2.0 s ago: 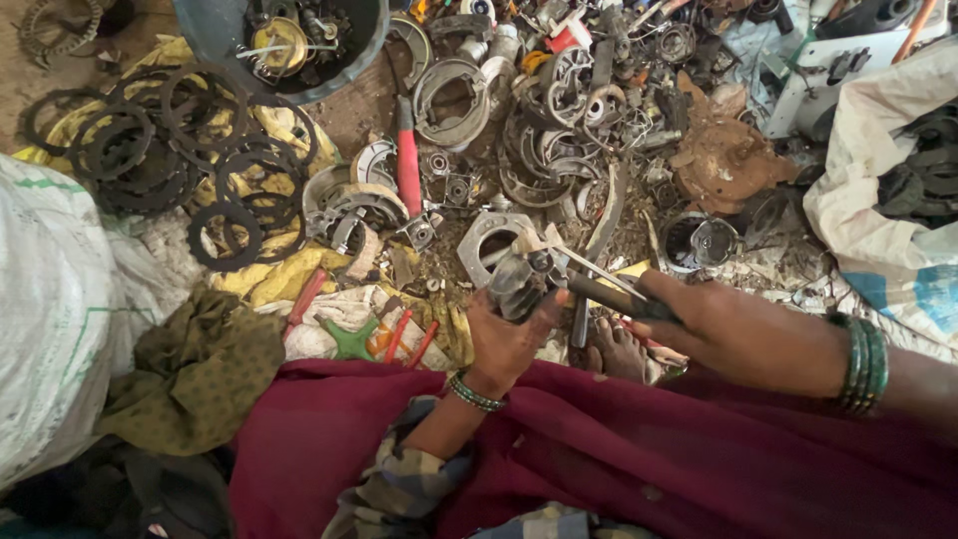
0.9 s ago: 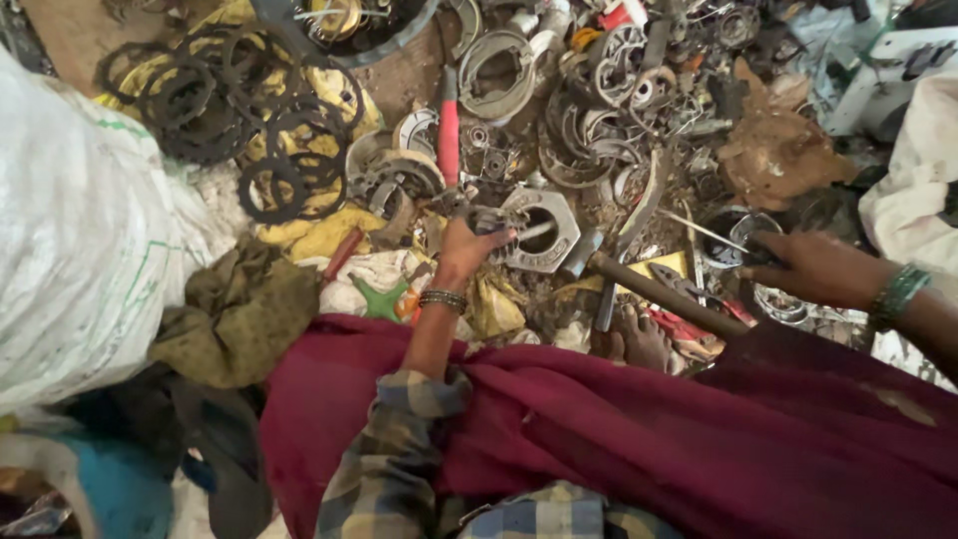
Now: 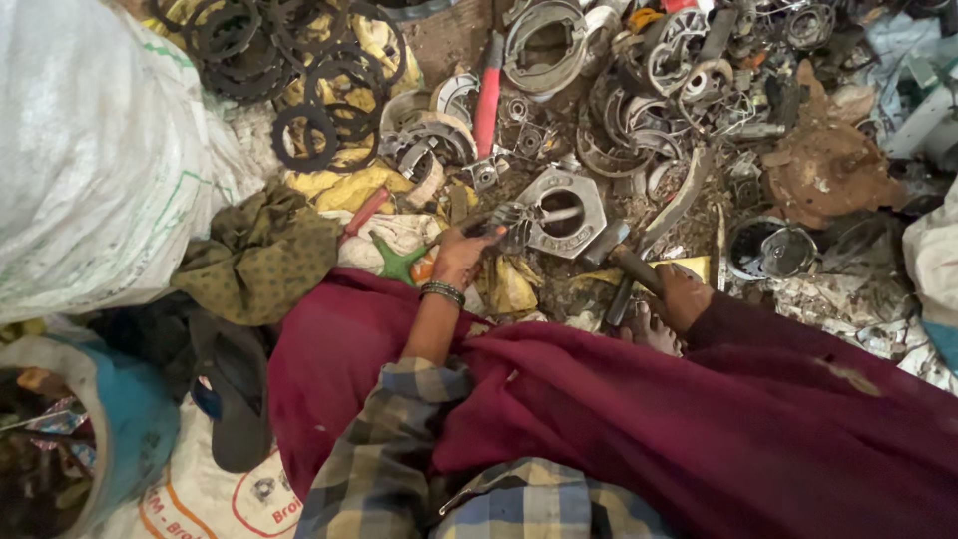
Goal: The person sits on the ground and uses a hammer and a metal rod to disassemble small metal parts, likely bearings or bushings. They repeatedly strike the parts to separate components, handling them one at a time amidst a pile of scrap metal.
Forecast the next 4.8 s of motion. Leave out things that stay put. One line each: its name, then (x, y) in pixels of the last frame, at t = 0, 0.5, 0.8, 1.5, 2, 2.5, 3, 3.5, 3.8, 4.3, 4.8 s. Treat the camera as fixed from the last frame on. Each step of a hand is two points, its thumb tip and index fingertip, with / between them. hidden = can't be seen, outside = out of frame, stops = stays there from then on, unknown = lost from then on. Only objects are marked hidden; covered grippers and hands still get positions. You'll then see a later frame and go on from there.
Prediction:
hammer with wooden handle: (632, 264) (631, 272) (601, 248) (607, 236) (616, 236) (632, 228) (624, 223) (607, 233) (609, 244) (603, 271) (605, 272)
left hand: (501, 234)/(493, 221) (499, 236)/(489, 230) (498, 239)/(489, 230) (517, 246)/(484, 203) (531, 257)/(502, 203) (526, 253)/(497, 205) (530, 252)/(493, 204) (528, 251)/(496, 198) (527, 254)/(493, 205) (516, 237)/(498, 210) (512, 251)/(499, 229)
right hand: (642, 296)/(657, 272) (643, 300)/(643, 284) (608, 269)/(618, 248) (616, 262)/(623, 236) (618, 266)/(631, 257) (630, 259)/(649, 226) (627, 259)/(635, 250) (614, 269)/(627, 248) (607, 273)/(620, 256) (611, 298)/(623, 288) (611, 296)/(618, 288)

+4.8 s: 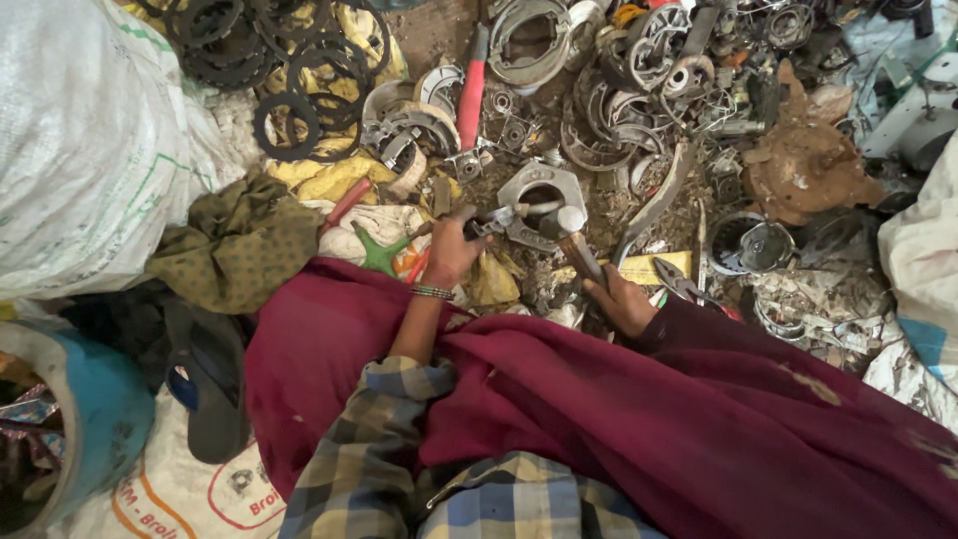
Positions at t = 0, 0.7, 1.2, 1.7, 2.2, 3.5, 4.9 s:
hammer with wooden handle: (581, 256) (592, 238) (564, 245) (579, 241) (649, 237) (597, 265) (602, 262)
dark round metal cup part: (485, 225) (491, 230) (485, 229) (486, 228) (493, 224) (496, 218) (489, 201)
left hand: (492, 236)/(479, 215) (491, 241)/(487, 231) (483, 241)/(493, 223) (487, 239)/(485, 228) (488, 239)/(484, 230) (458, 208)/(474, 201) (480, 192)/(466, 203)
right hand: (590, 284)/(598, 276) (597, 272)/(602, 257) (568, 266)/(583, 239) (588, 263)/(602, 246) (622, 260)/(611, 252) (607, 292)/(605, 284) (612, 290)/(607, 283)

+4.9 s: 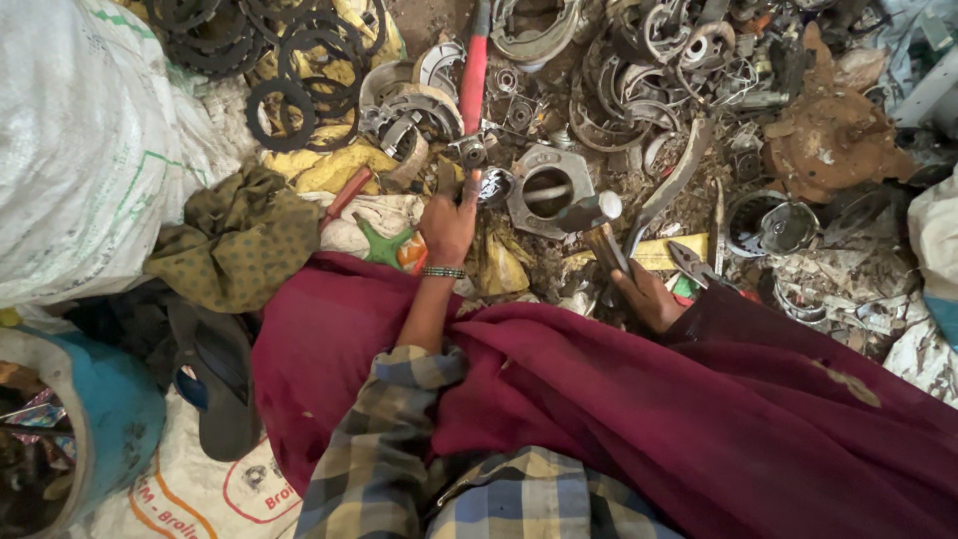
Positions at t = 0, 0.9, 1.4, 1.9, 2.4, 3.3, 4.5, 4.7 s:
hammer with wooden handle: (608, 246) (609, 244) (601, 246) (580, 211) (619, 189) (572, 205) (559, 203) (616, 138)
dark round metal cup part: (488, 186) (495, 206) (486, 212) (480, 205) (472, 205) (479, 203) (478, 208) (469, 216)
left hand: (478, 178)/(464, 188) (486, 196)/(468, 214) (478, 197)/(459, 218) (473, 192)/(460, 207) (475, 203)/(455, 216) (501, 226)/(469, 169) (499, 223)/(452, 156) (491, 202)/(421, 146)
right hand: (618, 275)/(613, 267) (618, 272)/(613, 264) (602, 279)/(611, 263) (587, 246)/(601, 233) (621, 237)/(629, 194) (582, 236)/(586, 229) (563, 235)/(562, 218) (624, 183)/(621, 175)

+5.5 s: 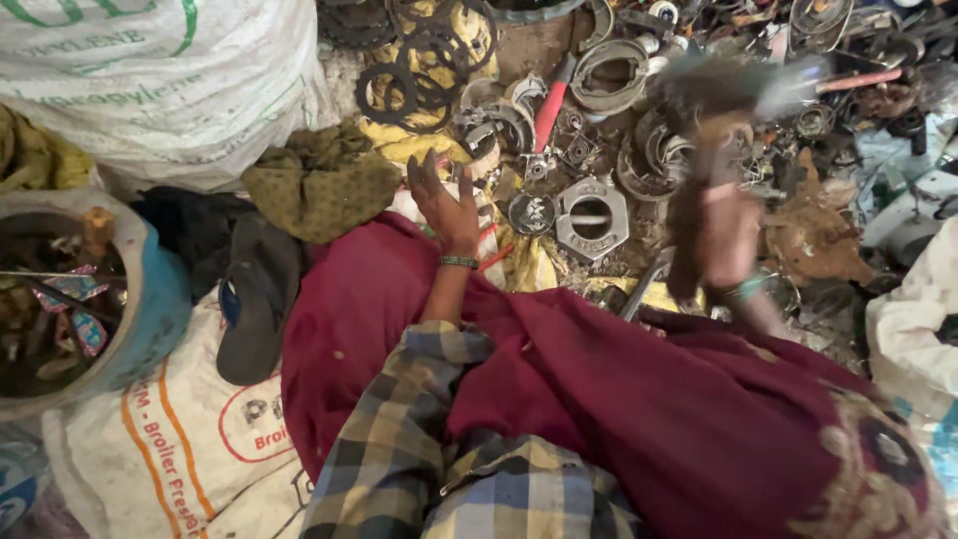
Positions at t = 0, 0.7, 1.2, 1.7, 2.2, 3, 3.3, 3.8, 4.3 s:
hammer with wooden handle: (721, 142) (652, 186) (600, 229) (706, 207) (630, 320) (656, 318) (668, 317) stops
dark round metal cup part: (531, 213) (531, 213) (531, 213) (531, 213) (526, 208) (742, 272) (736, 274) (731, 268) (739, 271)
left hand: (468, 172)/(430, 151) (469, 174)/(437, 157) (465, 169)/(432, 155) (495, 179)/(483, 161) (538, 231)/(527, 227) (691, 317)/(697, 297) (690, 307)/(698, 296) (670, 301)/(706, 286) (674, 284)/(688, 272)
right hand: (700, 189)/(694, 187) (648, 225)/(652, 227) (615, 253)/(624, 243) (704, 251)/(704, 261) (637, 346)/(630, 324) (751, 303)/(715, 271) (759, 313)/(708, 267) (754, 297)/(707, 259) (719, 329)/(737, 269)

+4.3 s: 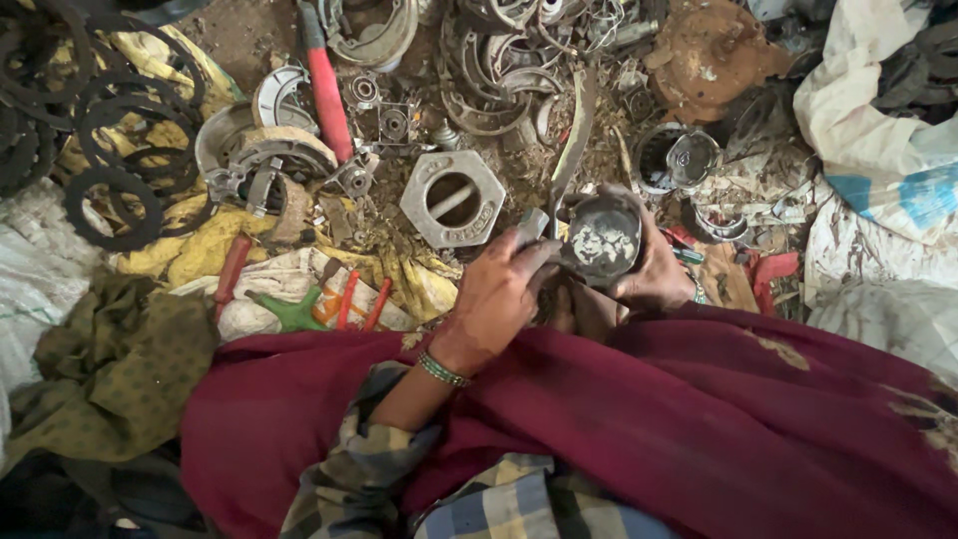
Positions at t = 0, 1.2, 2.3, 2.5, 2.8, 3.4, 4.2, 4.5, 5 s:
dark round metal cup part: (602, 240) (617, 229) (890, 166) hidden hidden hidden hidden hidden hidden
small dark metal fragment: hidden (548, 289) (485, 222) (503, 238) (546, 256) (671, 172) hidden hidden hidden
small metal bearing bracket: (356, 177) (356, 177) (356, 177) (356, 177) (356, 177) (356, 177) (345, 202) stops
left hand: (547, 267)/(555, 243) (585, 292)/(579, 274) (505, 210)/(506, 179) (532, 235)/(515, 199) (533, 267)/(538, 231) (465, 225)/(454, 196) (359, 216)/(346, 206) (410, 241)/(391, 220) (493, 307)/(487, 283)
right hand: (614, 293)/(605, 187) (638, 284)/(619, 183) (951, 148)/(919, 136) (684, 183)/(676, 182) (552, 269)/(546, 251) (639, 182)/(645, 159) (565, 307)/(566, 267) (560, 301)/(566, 263) (558, 299)/(564, 260)

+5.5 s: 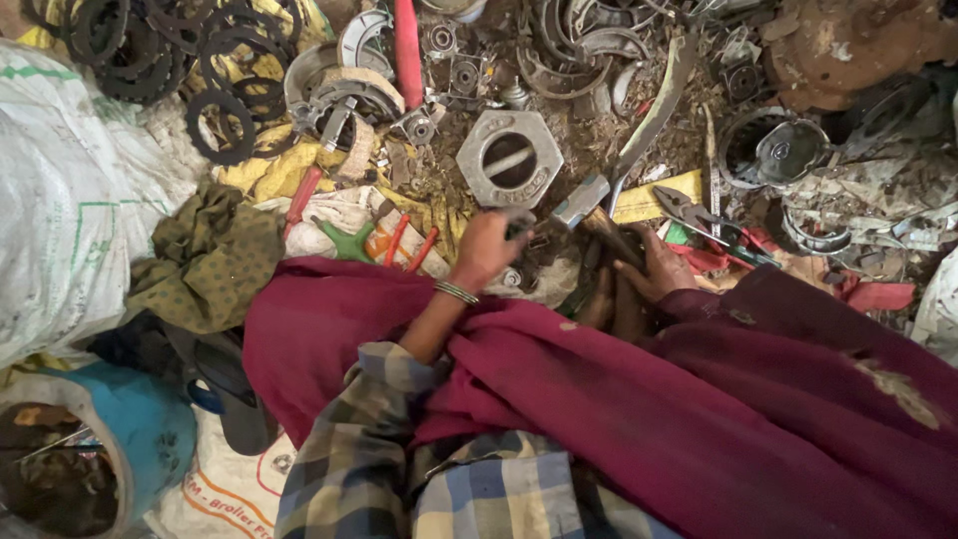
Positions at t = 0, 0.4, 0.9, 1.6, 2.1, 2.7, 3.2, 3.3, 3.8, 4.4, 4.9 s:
small dark metal piece: (518, 226) (523, 230) (331, 42) hidden hidden hidden hidden hidden hidden hidden hidden
ribbed metal bushing: (515, 96) (515, 96) (515, 96) (515, 96) (515, 96) (507, 78) (521, 131) (518, 139) (503, 158) (511, 170) (520, 168)
left hand: (527, 237)/(526, 226) (531, 241)/(526, 233) (359, 26)/outside (504, 92)/(499, 88) (505, 80)/(492, 79) (497, 77)/(498, 74) (495, 140)/(503, 128) (499, 141)/(509, 131) (521, 156)/(513, 155) (528, 174)/(513, 167) (540, 192)/(537, 144)

